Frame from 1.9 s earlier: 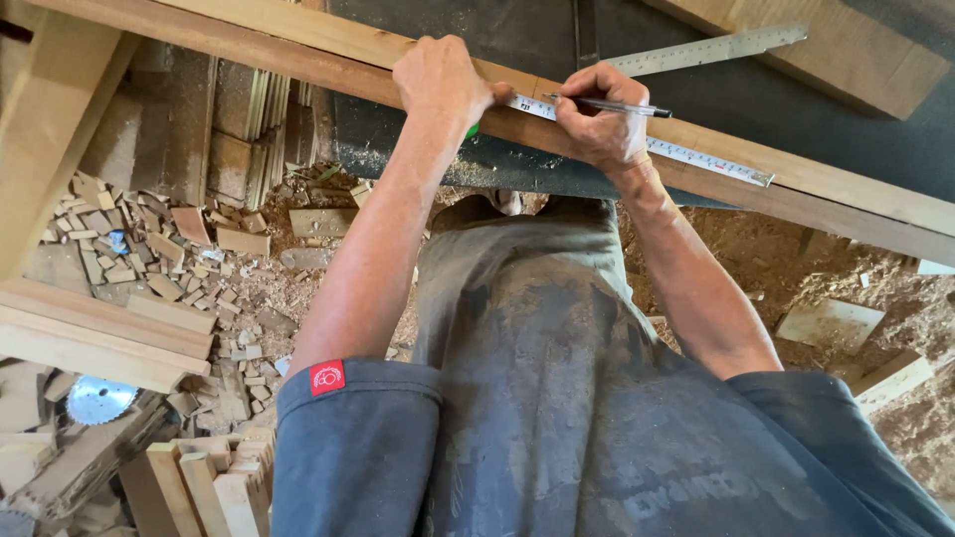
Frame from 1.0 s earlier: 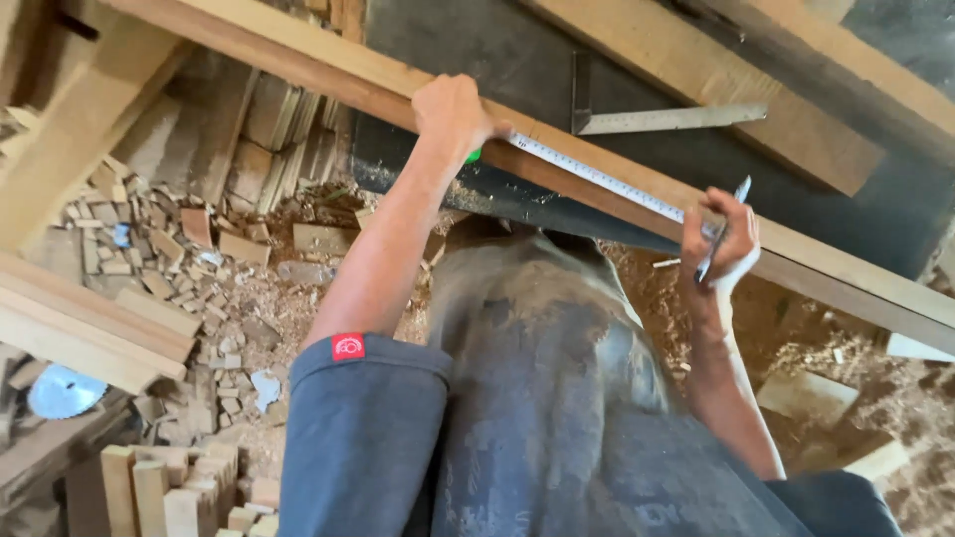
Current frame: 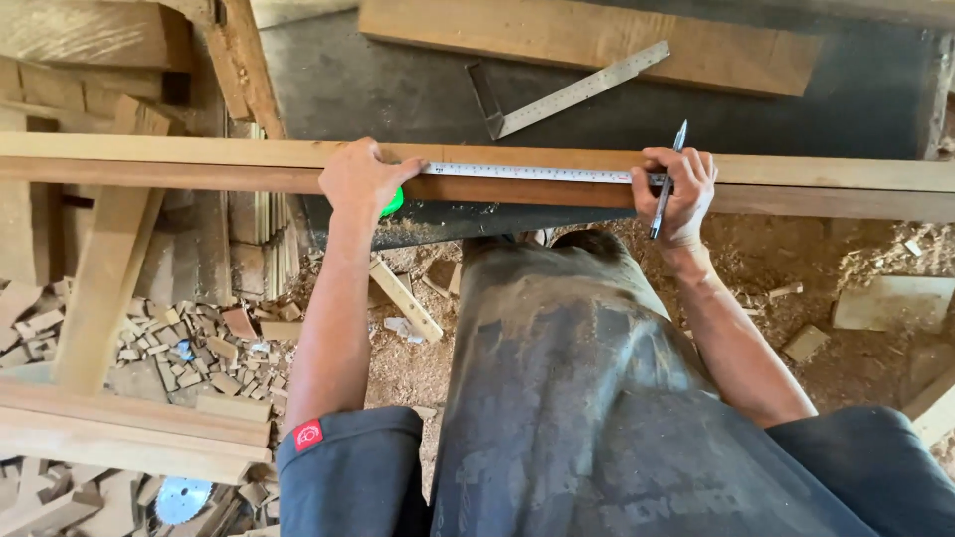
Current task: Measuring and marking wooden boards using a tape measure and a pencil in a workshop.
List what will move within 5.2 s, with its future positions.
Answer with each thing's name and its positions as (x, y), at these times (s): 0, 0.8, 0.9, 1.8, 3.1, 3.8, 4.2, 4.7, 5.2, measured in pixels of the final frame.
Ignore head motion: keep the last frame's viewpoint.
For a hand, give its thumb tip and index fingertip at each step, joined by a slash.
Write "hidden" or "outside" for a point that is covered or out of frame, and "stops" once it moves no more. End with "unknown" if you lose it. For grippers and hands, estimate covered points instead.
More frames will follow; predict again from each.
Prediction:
green tape measure: (391, 200) (393, 200) (393, 199) (394, 198) (391, 201) (364, 124) (347, 78) (347, 78) (376, 73)
dark pen: (668, 179) (669, 179) (669, 180) (669, 179) (657, 195) (620, 84) (620, 69) (586, 171) (686, 86)
metal try square: (567, 97) (567, 97) (567, 97) (567, 97) (567, 97) (558, 105) (537, 79) (537, 123) (596, 105)
left hand: (426, 168)/(383, 174) (429, 172)/(388, 176) (429, 172)/(387, 178) (429, 171)/(387, 180) (432, 173)/(390, 180) (424, 90)/(420, 63) (446, 122)/(445, 50) (399, 78)/(417, 43) (394, 90)/(375, 52)
right hand: (633, 168)/(646, 155) (638, 169)/(646, 157) (638, 170)/(646, 157) (638, 170)/(647, 157) (626, 184)/(630, 177) (584, 82)/(587, 104) (581, 55)/(589, 62) (585, 108)/(600, 125) (643, 78)/(650, 83)

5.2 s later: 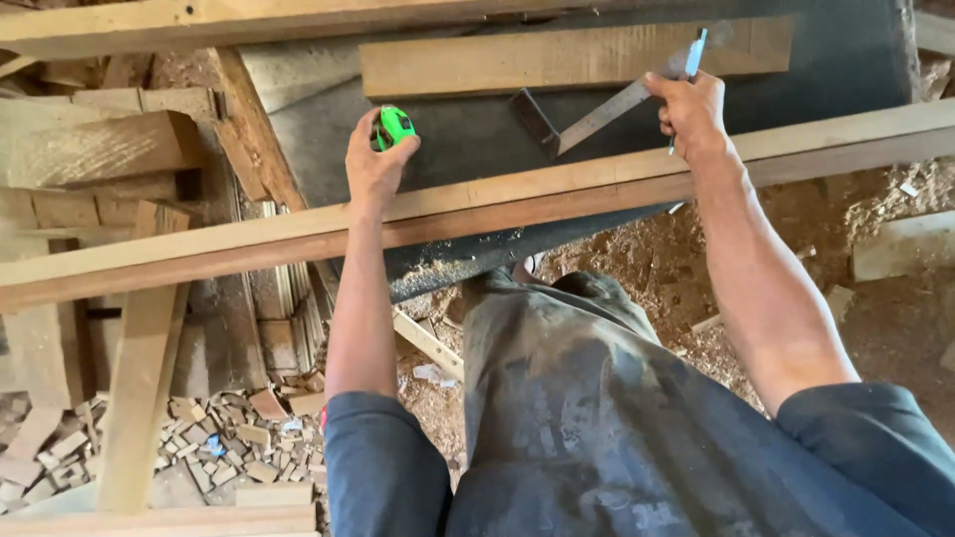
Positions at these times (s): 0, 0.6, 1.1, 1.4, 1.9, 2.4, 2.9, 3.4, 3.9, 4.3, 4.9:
green tape measure: (392, 128) (539, 275) (521, 276) (371, 237) (374, 220) (434, 139) (412, 165) stops
dark pen: (688, 78) (610, 251) (647, 225) (685, 153) (661, 168) (640, 59) (668, 32) (509, 236) (503, 235) (549, 278) (494, 231)
metal try square: (604, 113) (612, 100) (612, 100) (612, 100) (612, 100) (594, 111) (582, 108) (443, 177) (453, 165) stops
left hand: (411, 140)/(385, 110) (564, 279)/(549, 246) (548, 282)/(538, 252) (391, 232)/(382, 228) (395, 217)/(383, 214) (453, 148)/(437, 113) (499, 177)/(539, 80) (451, 280)/(451, 249) (459, 261)/(465, 214) stops
right hand: (645, 79)/(652, 82) (569, 281)/(562, 251) (601, 268)/(600, 240) (671, 168)/(675, 166) (638, 182)/(651, 178) (611, 91)/(613, 90) (618, 61)/(598, 60) (482, 246)/(479, 255) (486, 235)/(479, 261) (525, 253)/(512, 265) (478, 216)/(474, 210)

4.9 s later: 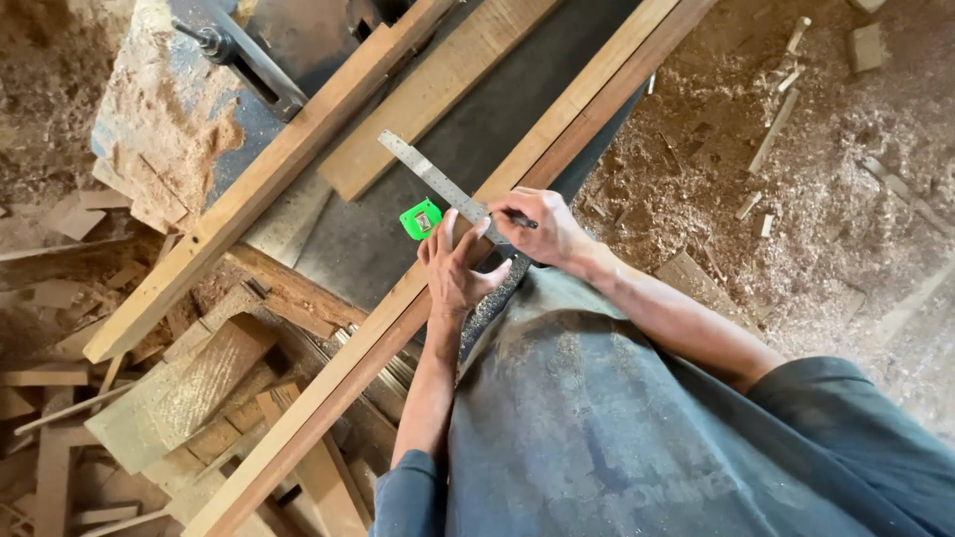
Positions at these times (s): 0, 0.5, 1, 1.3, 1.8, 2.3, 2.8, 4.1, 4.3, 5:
dark pen: (518, 218) (531, 220) (550, 231) (497, 194) (608, 241) (618, 228) (672, 72) (523, 145) stops
metal try square: (455, 195) (456, 197) (462, 191) (460, 185) (389, 190) (379, 216) stops
short flat wooden board: (448, 79) (448, 79) (448, 79) (448, 79) (448, 79) (448, 79) (463, 59) (462, 222) stops
left hand: (509, 264)/(485, 223) (508, 264)/(486, 223) (510, 261)/(489, 221) (509, 262)/(488, 220) (374, 246)/(362, 226) (441, 137)/(412, 96) (484, 87)/(467, 35) (524, 244)/(471, 266) stops
right hand: (498, 216)/(491, 214) (510, 221)/(507, 223) (527, 236)/(531, 243) (492, 197)/(486, 196) (590, 247)/(591, 249) (584, 234)/(571, 227) (646, 80)/(630, 89) (454, 205)/(468, 190) (450, 208)/(459, 194) (452, 199)/(453, 194)

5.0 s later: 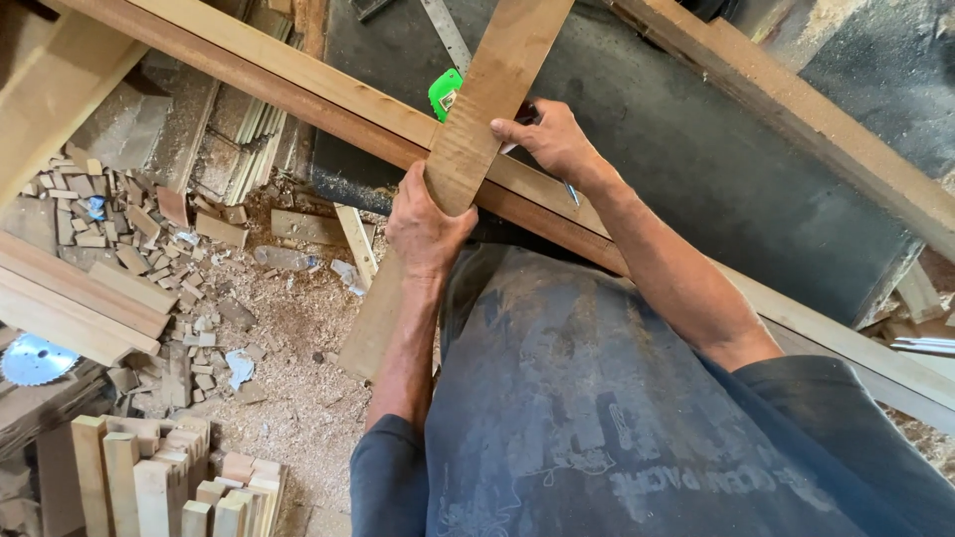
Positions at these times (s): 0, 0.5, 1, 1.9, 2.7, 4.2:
dark pen: (569, 186) (569, 187) (571, 188) (568, 191) (573, 189) (420, 114)
short flat wooden board: (469, 145) (468, 144) (469, 143) (455, 144) (450, 144) (330, 152)
left hand: (466, 210)/(420, 163) (467, 207)/(420, 165) (467, 207)/(419, 166) (465, 210)/(419, 167) (480, 209)/(425, 154) (508, 188)/(500, 156)
right hand: (494, 124)/(499, 121) (494, 125)/(499, 120) (493, 124)/(495, 118) (491, 125)/(498, 123) (495, 124)/(502, 124) (420, 130)/(407, 126)

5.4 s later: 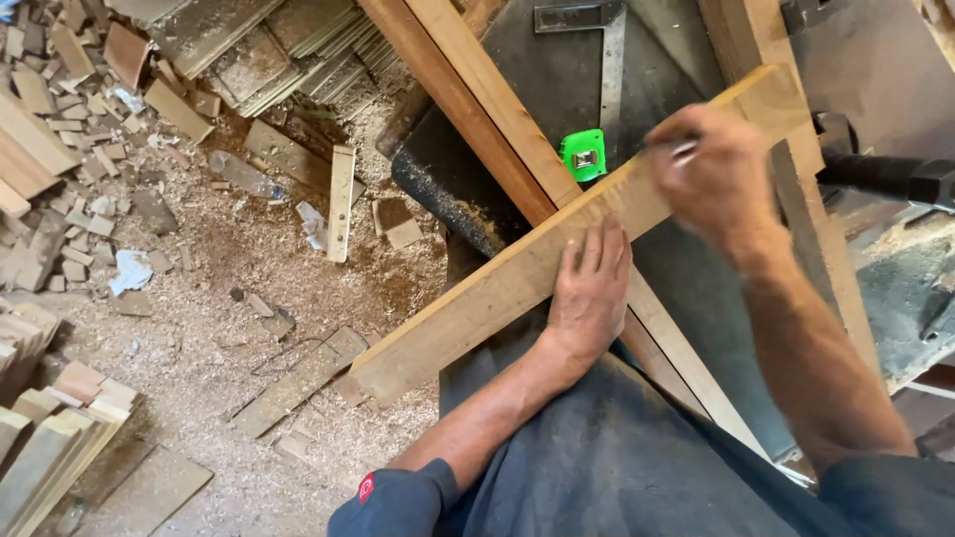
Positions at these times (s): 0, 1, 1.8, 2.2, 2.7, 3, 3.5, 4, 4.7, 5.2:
dark pen: (671, 151) (745, 297) (750, 344) (577, 324) (527, 245) (537, 273) (570, 326) (584, 301) (595, 279) (646, 438)
metal try square: (612, 67) (612, 67) (593, 109) (612, 57) (575, 162) (581, 162) (584, 167) (586, 167) (582, 164) (602, 136)
short flat wooden board: (582, 234) (694, 286) (901, 309) stops
left hand: (609, 281)/(622, 236) (613, 253)/(682, 233) (555, 47)/(576, 12) (584, 88)/(594, 54) (490, 237)/(557, 203) (493, 212)/(553, 201) (499, 222)/(562, 212) (501, 224)/(563, 211) (498, 222)/(561, 208) (655, 46)/(678, 34)
right hand: (664, 147)/(649, 140) (688, 325)/(736, 271) (724, 327)/(721, 313) (559, 299)/(556, 293) (510, 222)/(504, 222) (548, 258)/(523, 248) (580, 317)/(578, 303) (582, 297)/(595, 281) (591, 274)/(608, 258) (655, 472)/(651, 429)

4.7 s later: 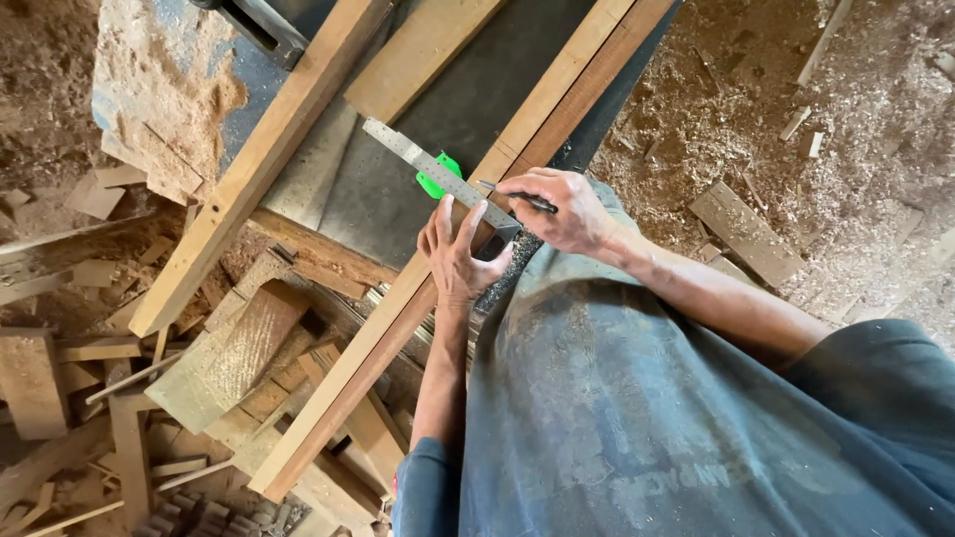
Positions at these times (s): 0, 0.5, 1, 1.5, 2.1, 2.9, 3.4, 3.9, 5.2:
dark pen: (521, 195) (672, 120) (601, 225) (589, 237) (545, 238) (524, 205) (507, 197) (510, 194) (547, 163)
metal try square: (451, 182) (405, 208) (508, 225) (510, 226) (500, 217) (497, 212) (472, 187) (508, 224) (501, 229)
left hand: (511, 246)/(483, 206) (345, 213)/(334, 193) (462, 195)/(446, 177) (465, 192)/(445, 180) (484, 200)/(444, 182) stops
right hand: (517, 199)/(499, 191) (707, 111)/(666, 106) (606, 223)/(580, 215) (584, 239)/(570, 225) (529, 232)/(516, 227) (511, 210)/(501, 208) (493, 198)/(487, 194) (491, 191)/(487, 194) (535, 166)/(527, 158)

